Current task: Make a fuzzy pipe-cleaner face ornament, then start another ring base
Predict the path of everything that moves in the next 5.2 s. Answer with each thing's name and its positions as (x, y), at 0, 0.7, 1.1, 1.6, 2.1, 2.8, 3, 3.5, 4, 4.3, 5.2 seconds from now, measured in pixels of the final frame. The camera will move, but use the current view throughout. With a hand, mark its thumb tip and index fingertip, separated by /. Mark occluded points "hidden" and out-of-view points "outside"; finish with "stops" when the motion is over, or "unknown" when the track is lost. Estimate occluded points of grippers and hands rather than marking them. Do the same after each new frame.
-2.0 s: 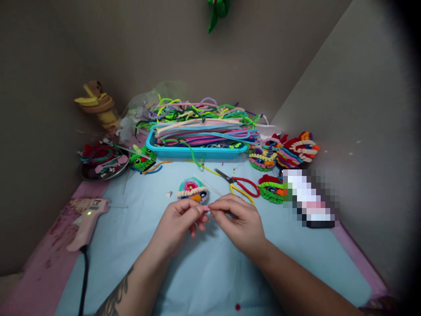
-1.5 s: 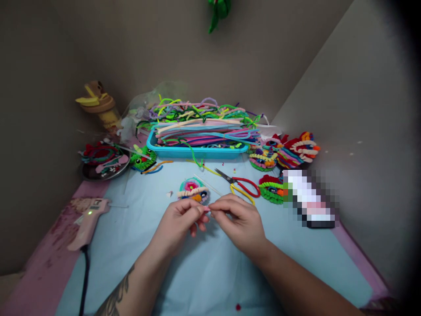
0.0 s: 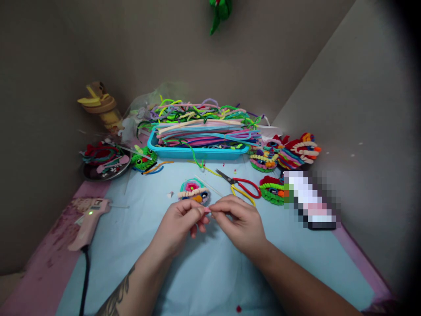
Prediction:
small pink pipe-cleaner piece: (207, 211) (207, 210) (207, 210) (207, 210) (208, 204) (204, 201) (204, 200) (204, 200) (199, 199) (197, 199) (194, 200)
left hand: (207, 209)/(208, 214) (206, 210)/(207, 215) (205, 210)/(207, 214) (206, 210)/(208, 214) (206, 204)/(209, 213) (203, 201)/(206, 205) (204, 201)/(205, 206) (207, 202)/(207, 207) (201, 201)/(201, 204) (200, 202)/(198, 205) (197, 203)/(195, 210)
right hand: (217, 209)/(209, 213) (217, 209)/(208, 213) (217, 209)/(208, 213) (217, 209)/(208, 213) (215, 204)/(212, 204) (210, 201)/(211, 202) (207, 203)/(209, 209) (208, 204)/(209, 210) (246, 195)/(244, 189) (301, 197)/(323, 181) (291, 192)/(310, 181)

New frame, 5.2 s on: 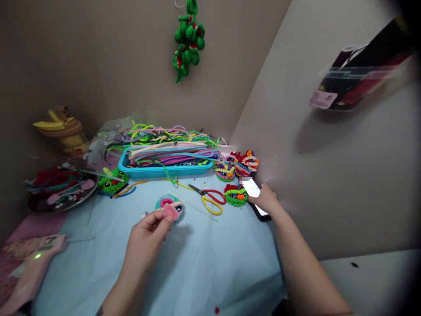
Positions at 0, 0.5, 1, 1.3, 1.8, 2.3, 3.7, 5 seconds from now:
small pink pipe-cleaner piece: (170, 213) (171, 213) (172, 214) (171, 213) (172, 214) (173, 214) (182, 216) (184, 216)
left hand: (173, 215)/(172, 223) (174, 215)/(173, 221) (175, 216)/(173, 223) (175, 216)/(174, 221) (176, 217)/(174, 224) (176, 216)/(175, 222) (178, 216)/(180, 214) (181, 218)/(184, 218)
right hand: (248, 196)/(259, 186) (252, 171)/(255, 162) (250, 197)/(257, 185) (249, 198)/(256, 186) (247, 196)/(258, 187) (248, 196)/(257, 186) (191, 216)/(183, 216) (193, 215)/(187, 218)

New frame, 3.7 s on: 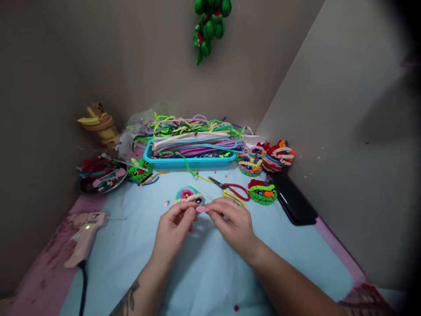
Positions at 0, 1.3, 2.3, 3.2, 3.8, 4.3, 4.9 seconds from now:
small pink pipe-cleaner piece: (201, 209) (204, 209) (204, 206) (173, 194) (176, 198) (178, 208) (175, 205)
pastel pipe-cleaner face ornament: (189, 197) (189, 197) (189, 197) (189, 197) (180, 205) (181, 205) (184, 193)
left hand: (197, 208)/(199, 207) (200, 210)/(203, 210) (197, 211)/(199, 209) (174, 190)/(175, 196) (176, 195)/(176, 200) (180, 206)/(182, 212) (174, 199)/(178, 207)
right hand: (210, 210)/(202, 209) (212, 209)/(206, 211) (205, 207)/(206, 213) (204, 210)/(198, 211) (195, 216)/(190, 213) (200, 209)/(198, 210) (191, 203)/(187, 189)

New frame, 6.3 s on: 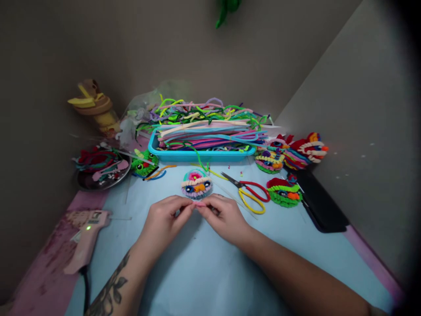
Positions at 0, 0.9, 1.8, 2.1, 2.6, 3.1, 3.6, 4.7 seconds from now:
small pink pipe-cleaner piece: (199, 204) (199, 205) (199, 204) (199, 201) (199, 202) (200, 207) (200, 209) (201, 213)
left hand: (193, 206)/(195, 205) (193, 208)/(195, 209) (194, 207)/(197, 206) (194, 205)/(196, 200) (193, 204)/(195, 200) (194, 210)/(198, 206) (195, 212)/(200, 209) (204, 211)/(204, 213)
right hand: (199, 208)/(196, 208) (200, 207)/(197, 211) (202, 208)/(197, 210) (202, 201)/(201, 210) (203, 205)/(199, 206) (210, 210)/(201, 206) (208, 212)/(202, 212) (206, 219)/(200, 215)

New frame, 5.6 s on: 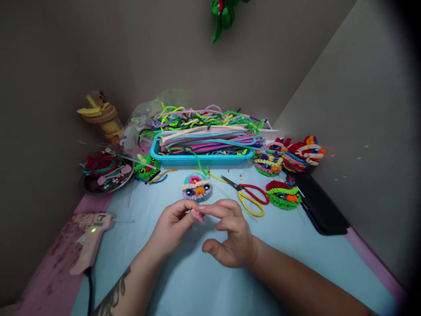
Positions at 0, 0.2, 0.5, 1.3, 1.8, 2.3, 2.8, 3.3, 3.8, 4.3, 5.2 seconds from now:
small pink pipe-cleaner piece: (197, 215) (197, 215) (193, 211) (176, 210) (172, 211) (129, 173) (146, 183) (196, 216) (200, 220) (199, 216) (199, 213)
left hand: (201, 211)/(201, 219) (201, 211)/(200, 219) (196, 207)/(195, 214) (172, 211)/(169, 217) (175, 211)/(168, 218) (141, 187)/(136, 192) (153, 185)/(153, 188) (200, 214)/(200, 214) (198, 220)/(199, 213) (199, 219)/(201, 215) (203, 227)/(202, 206)
right hand: (206, 249)/(214, 232) (205, 250)/(214, 231) (215, 227)/(226, 215) (208, 204)/(205, 191) (210, 204)/(206, 195) (207, 211)/(200, 208) (187, 234)/(184, 231) (199, 218)/(201, 220) (207, 221)/(200, 221) (203, 217)/(200, 217) (203, 214)/(199, 214)

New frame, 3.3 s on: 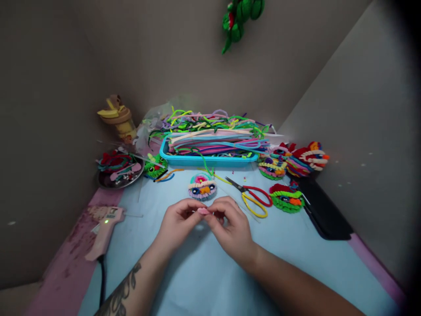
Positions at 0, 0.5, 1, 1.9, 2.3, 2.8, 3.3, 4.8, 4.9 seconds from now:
left hand: (206, 210)/(206, 211) (205, 216)/(205, 209) (206, 215)/(207, 211) (209, 222)/(209, 203) (201, 211)/(205, 211) (200, 211)/(205, 208) (201, 211)/(203, 212) stops
right hand: (206, 213)/(208, 215) (213, 217)/(207, 216) (210, 212)/(207, 212) (210, 210)/(206, 210) (209, 211)/(205, 211) (206, 211)/(201, 211) (205, 213)/(201, 215) (203, 214)/(206, 225) (203, 214)/(206, 224)

